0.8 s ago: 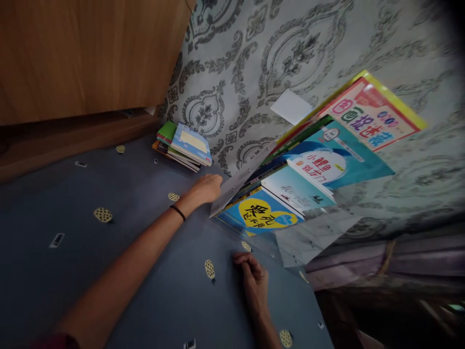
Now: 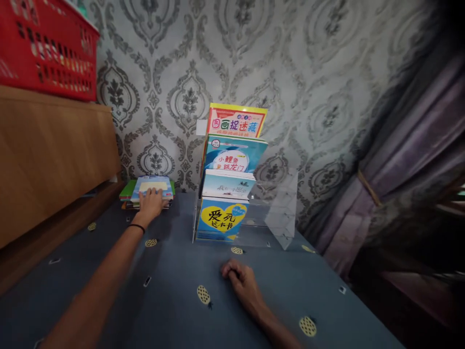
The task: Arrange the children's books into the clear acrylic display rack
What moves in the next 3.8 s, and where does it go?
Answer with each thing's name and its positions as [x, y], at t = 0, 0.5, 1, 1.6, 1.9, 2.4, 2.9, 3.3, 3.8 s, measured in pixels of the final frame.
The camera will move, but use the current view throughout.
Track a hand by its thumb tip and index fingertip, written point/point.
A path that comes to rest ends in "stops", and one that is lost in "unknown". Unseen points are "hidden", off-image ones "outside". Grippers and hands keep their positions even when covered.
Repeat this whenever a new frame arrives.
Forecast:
light blue fairy tale book: [153, 188] [152, 186] [145, 199] [172, 284] [184, 307] [181, 304] [179, 301] [181, 297] [186, 298]
left hand: [164, 198]/[162, 191] [161, 189]/[155, 191] [159, 203]/[153, 201] [197, 297]/[198, 281] [220, 308]/[222, 295] [176, 253]/[180, 242] [165, 252]/[177, 245] [161, 244]/[168, 240] [167, 247]/[171, 245]
right hand: [228, 272]/[225, 279] [231, 276]/[225, 282] [231, 276]/[224, 282] [226, 271]/[218, 274] [221, 273]/[213, 271] [216, 287]/[208, 281] [184, 284]/[181, 260] [148, 286]/[151, 260] outside/[150, 324]

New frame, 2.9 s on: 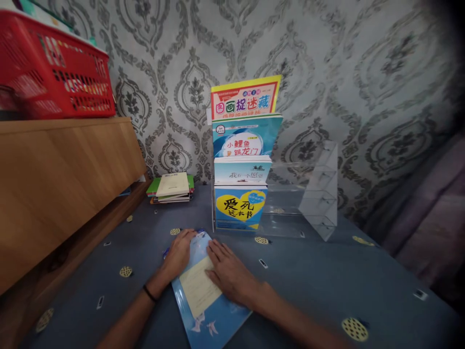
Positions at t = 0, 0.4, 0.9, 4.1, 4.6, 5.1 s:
light blue fairy tale book: [203, 285] [205, 281] [208, 282] [211, 286] [207, 290] [218, 272]
left hand: [187, 241]/[198, 234] [183, 233]/[190, 231] [187, 236]/[192, 235] [221, 324]/[225, 305] [171, 267]/[172, 266] [194, 244]/[193, 242]
right hand: [205, 270]/[202, 248] [173, 269]/[176, 247] [182, 346]/[175, 299] [238, 321]/[232, 296] [250, 323]/[237, 312] [251, 297]/[232, 290]

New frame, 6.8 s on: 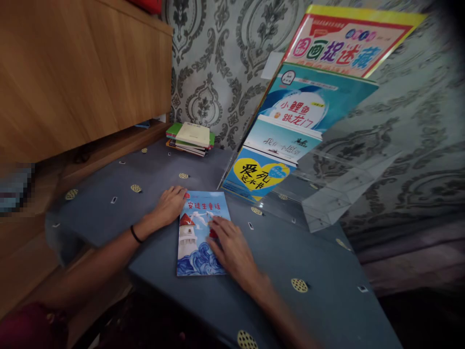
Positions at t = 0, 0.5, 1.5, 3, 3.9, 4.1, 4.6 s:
left hand: [184, 198]/[188, 192] [176, 200]/[186, 190] [181, 199]/[190, 193] [216, 209]/[220, 198] [224, 219]/[232, 214] [226, 227]/[234, 223] [231, 251]/[242, 248]
right hand: [209, 237]/[206, 224] [175, 219]/[177, 198] [223, 201]/[214, 196] [238, 192]/[224, 189] [235, 193]/[222, 191] stops

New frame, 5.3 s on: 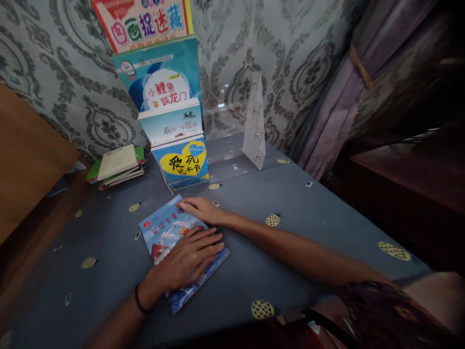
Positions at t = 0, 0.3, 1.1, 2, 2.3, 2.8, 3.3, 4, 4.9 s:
light blue fairy tale book: [181, 249] [179, 245] [177, 243] [175, 243] [177, 242] [173, 246] [177, 241] [179, 243] [184, 238]
left hand: [212, 255]/[225, 246] [212, 254]/[224, 247] [200, 267]/[219, 264] [157, 312]/[173, 307] [156, 319]/[169, 311] [152, 313]/[174, 299] [180, 308]/[190, 292] [175, 275]/[175, 251] [165, 225]/[161, 213]
right hand: [179, 202]/[176, 208] [199, 224]/[188, 222] [210, 256]/[190, 231] [167, 319]/[150, 262] [133, 344]/[133, 276] [182, 285]/[174, 246] [201, 320]/[180, 282] [224, 285]/[205, 261] [199, 249]/[183, 233]

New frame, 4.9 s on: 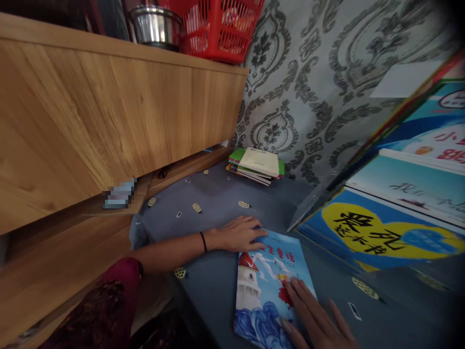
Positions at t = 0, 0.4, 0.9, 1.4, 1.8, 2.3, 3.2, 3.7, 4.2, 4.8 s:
light blue fairy tale book: [274, 284] [272, 281] [273, 282] [273, 290] [276, 291] [269, 296] [271, 297] stops
left hand: [265, 250]/[267, 235] [265, 246]/[267, 234] [265, 247]/[263, 234] [263, 245]/[266, 235] [261, 238]/[262, 232] [264, 240]/[266, 236] [274, 241]/[278, 238] [273, 240]/[277, 238] [274, 241]/[277, 240] [270, 232]/[267, 227]
right hand: [281, 315]/[275, 278] [262, 259]/[260, 238] [265, 252]/[267, 233] [279, 259]/[283, 240] [281, 262]/[286, 243] [284, 271]/[293, 256] [299, 285]/[306, 265] stops

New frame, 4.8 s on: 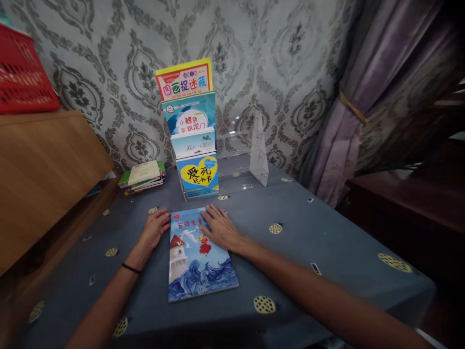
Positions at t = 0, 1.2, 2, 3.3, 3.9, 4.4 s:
light blue fairy tale book: [199, 249] [192, 215] [199, 244] [199, 241] [199, 243] [191, 228]
left hand: [172, 214]/[170, 212] [185, 239]/[217, 216] [197, 243]/[200, 225] [231, 255]/[233, 235] [216, 270]/[217, 245] [190, 246]/[202, 236]
right hand: [200, 226]/[200, 212] [230, 178]/[212, 178] [217, 212]/[213, 205] [218, 211]/[214, 206] [216, 211]/[213, 208] [218, 202]/[214, 202]

